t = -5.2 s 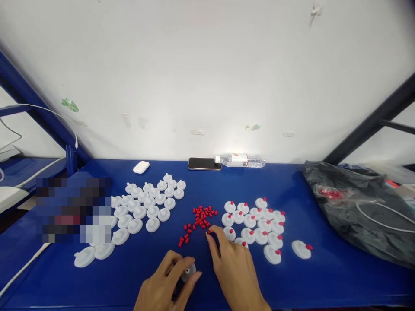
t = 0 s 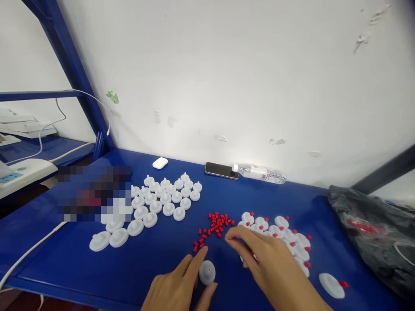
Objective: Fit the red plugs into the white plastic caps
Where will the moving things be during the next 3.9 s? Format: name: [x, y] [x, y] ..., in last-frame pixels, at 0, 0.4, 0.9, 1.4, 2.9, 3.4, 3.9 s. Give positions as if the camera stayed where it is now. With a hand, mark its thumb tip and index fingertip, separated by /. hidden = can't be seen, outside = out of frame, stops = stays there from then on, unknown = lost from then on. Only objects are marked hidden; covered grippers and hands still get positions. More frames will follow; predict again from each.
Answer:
white plastic cap: [207, 272] [205, 266] [203, 273] [202, 284] hidden hidden [213, 266]
left hand: [203, 278]/[207, 252] [206, 278]/[211, 261] unknown
right hand: [232, 241]/[227, 244] [216, 278]/[200, 273] [209, 281]/[202, 257] [207, 282]/[199, 258] unknown

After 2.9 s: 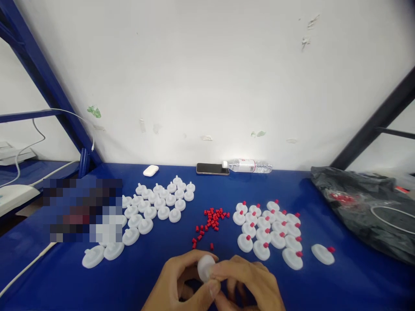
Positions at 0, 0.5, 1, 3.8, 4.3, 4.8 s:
white plastic cap: hidden hidden [216, 266] [244, 236] stops
white plastic cap: [174, 215] [174, 215] [174, 215] hidden hidden [223, 250]

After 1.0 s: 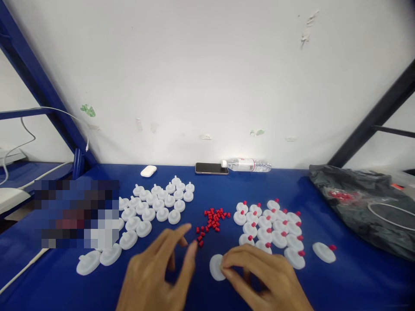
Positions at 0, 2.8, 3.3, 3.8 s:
white plastic cap: [217, 267] [245, 236] stops
white plastic cap: [174, 216] hidden hidden [224, 251]

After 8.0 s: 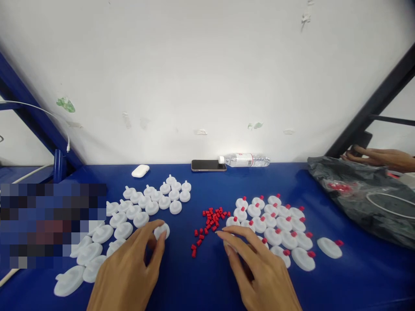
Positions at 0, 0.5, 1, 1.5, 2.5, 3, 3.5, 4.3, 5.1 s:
white plastic cap: [219, 257] [229, 242] [229, 242] [229, 242] [229, 242] [229, 242] [229, 242] hidden hidden
white plastic cap: [161, 231] [172, 244] [178, 244] [178, 244] [202, 270] [205, 268] [208, 266] hidden hidden
red plug: [223, 261] [229, 249] [234, 238] [234, 238] [234, 238] [234, 238] [234, 238] hidden hidden
left hand: [161, 232]/[163, 225] [168, 248]/[171, 234] [182, 248]/[179, 229] [180, 248]/[178, 232] [196, 276]/[206, 246] unknown
right hand: [232, 250]/[215, 237] [220, 257]/[206, 235] [218, 260]/[206, 254] [198, 291]/[193, 283] [217, 279]/[210, 274] unknown

